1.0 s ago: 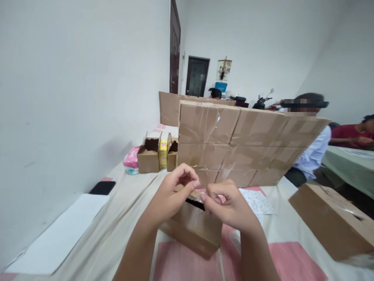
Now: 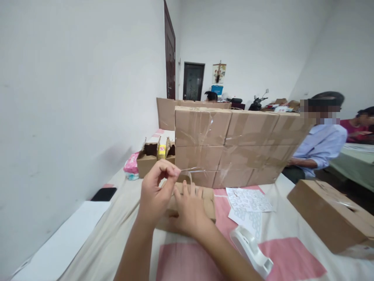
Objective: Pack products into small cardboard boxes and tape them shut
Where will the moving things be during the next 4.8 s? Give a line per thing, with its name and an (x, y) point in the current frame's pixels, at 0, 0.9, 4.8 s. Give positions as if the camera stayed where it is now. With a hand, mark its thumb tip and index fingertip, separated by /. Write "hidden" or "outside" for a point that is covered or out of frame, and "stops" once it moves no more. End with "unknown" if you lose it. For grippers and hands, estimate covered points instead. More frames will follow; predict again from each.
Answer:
small brown cardboard box: (188, 208) (182, 212) hidden
strip of clear tape: (191, 169) (179, 194) (191, 207)
left hand: (176, 171)/(172, 177) (183, 188)/(182, 187) (189, 196)/(184, 194)
right hand: (170, 220)/(175, 187) (168, 222)/(176, 197) unknown

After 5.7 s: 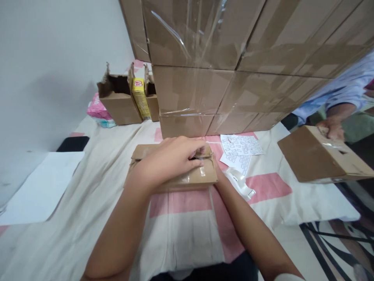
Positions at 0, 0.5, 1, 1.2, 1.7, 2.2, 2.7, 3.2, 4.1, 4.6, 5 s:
small brown cardboard box: (172, 167) (171, 167) (169, 163) (171, 167) (173, 167) (171, 177) (175, 177) stops
white sheet of label stickers: (236, 162) (236, 162) (236, 162) (236, 162) (236, 162) (249, 163) (159, 112) (158, 127) (156, 96) (153, 105) (158, 145)
left hand: (201, 160)/(195, 161) (200, 153)/(192, 158) (197, 151)/(196, 152) (203, 163)/(194, 163) (211, 180)/(196, 183) (215, 180)/(214, 168) (175, 126)/(176, 72) (162, 130)/(168, 103) (157, 132)/(163, 136) (151, 143)/(161, 142) (152, 139)/(162, 150)

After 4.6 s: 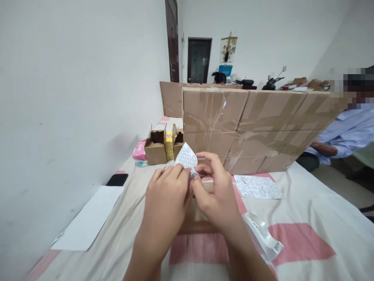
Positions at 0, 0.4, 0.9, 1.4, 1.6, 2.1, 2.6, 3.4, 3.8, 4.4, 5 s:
small brown cardboard box: (194, 215) (194, 215) (194, 215) (194, 215) (194, 215) (194, 215) (196, 211) (203, 206) (197, 205) (189, 205) (191, 206)
white sheet of label stickers: (187, 158) (189, 183) (193, 190) (219, 155) (277, 195) (311, 242) stops
small white label sticker: hidden hidden hidden (181, 160) (182, 158) (235, 224) (233, 237) (228, 238) (240, 206) (222, 212) (226, 219)
left hand: (185, 181)/(191, 181) (188, 179)/(192, 187) (197, 166)/(193, 182) (173, 157)/(172, 168) (170, 158)/(173, 173) (234, 216)/(221, 199) (236, 225)/(229, 207) (240, 239)/(230, 199) (212, 208)/(207, 177) (205, 200)/(199, 180) (205, 202)/(200, 181)
right hand: (196, 178)/(195, 157) (196, 175)/(196, 157) (207, 174)/(208, 154) (248, 167)/(252, 155) (308, 226)/(315, 219) (261, 233)/(244, 235) (230, 237)/(229, 242) (233, 235)/(233, 246) (241, 210)/(242, 217) (224, 208)/(230, 222) (218, 245)/(218, 221)

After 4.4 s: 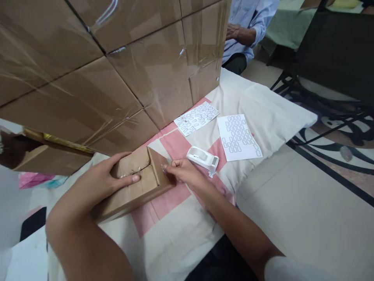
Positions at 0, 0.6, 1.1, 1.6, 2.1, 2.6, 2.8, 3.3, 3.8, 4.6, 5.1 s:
small brown cardboard box: (133, 183) (130, 187) (121, 198) (284, 77) (235, 65) stops
small white label sticker: (164, 168) (168, 172) hidden hidden hidden (236, 74) stops
long cardboard box with torn flaps: (44, 156) (44, 156) (44, 156) (44, 156) (44, 156) (44, 156) (44, 156) (44, 156) (44, 156) (24, 159) hidden
pink soft pack of wipes: (36, 180) (36, 180) (36, 180) (36, 180) (36, 180) (36, 180) (36, 180) (36, 180) (36, 180) (26, 173) (66, 186)
left hand: (137, 172)/(128, 154) (140, 173)/(133, 153) (131, 177)/(130, 153) (124, 157)/(120, 155) (144, 154)/(138, 152) (145, 154)/(139, 152) (145, 155)/(140, 151) (98, 162)/(103, 160) (54, 183)/(27, 193) (21, 181)/(24, 182) unknown
right hand: (160, 166)/(173, 171) (163, 202)/(160, 181) (150, 219)/(144, 150) (273, 107)/(356, 85) (244, 97)/(255, 84) (244, 100)/(244, 94) (243, 98)/(243, 95) (118, 137)/(126, 137) (68, 165)/(77, 149) (57, 160)/(67, 160) unknown

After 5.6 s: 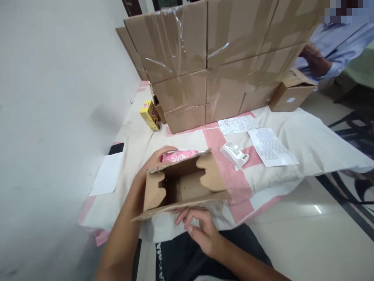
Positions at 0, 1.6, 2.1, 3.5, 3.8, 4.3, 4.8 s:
long cardboard box with torn flaps: (182, 184) (178, 194) (184, 199) (171, 176) (172, 174) (173, 159) (173, 159)
pink soft pack of wipes: (180, 156) (187, 164) (181, 193) hidden hidden hidden hidden
left hand: (176, 159)/(175, 151) (179, 208)/(182, 189) (149, 211)/(149, 204) (164, 195)/(163, 179) (182, 187)/(170, 163) (191, 176)/(195, 172) (246, 163)/(236, 137)
right hand: (188, 231)/(188, 240) (190, 177)/(175, 126) (196, 199)/(163, 186) (197, 175)/(201, 153) (242, 159)/(241, 151) (240, 148)/(241, 155) (241, 150)/(250, 155)

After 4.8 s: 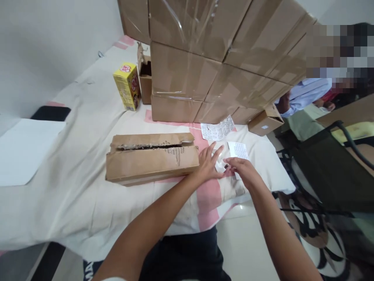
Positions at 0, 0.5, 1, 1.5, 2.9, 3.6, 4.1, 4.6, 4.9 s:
white sheet of label stickers: (238, 154) (238, 154) (238, 154) (238, 154) (238, 154) (218, 134) (214, 131) (203, 132) (204, 138)
long cardboard box with torn flaps: (152, 158) (152, 158) (152, 158) (152, 158) (156, 155) (155, 146) stops
strip of clear tape: hidden (226, 171) (232, 176) (209, 195) (139, 142) (151, 140) stops
left hand: (224, 173)/(222, 146) (224, 174)/(224, 148) (234, 178)/(232, 171) (185, 224)/(187, 223) (121, 136)/(127, 134) (153, 172)/(167, 168) (222, 173)/(227, 171) (202, 139)/(201, 138) (203, 139)/(201, 138)
right hand: (225, 161)/(231, 168) (224, 171)/(237, 179) (234, 180)/(241, 195) (218, 173)/(226, 163) (150, 160)/(149, 142) (224, 143)/(233, 139) (228, 135)/(227, 131) (208, 145)/(206, 139) (215, 137)/(216, 138)

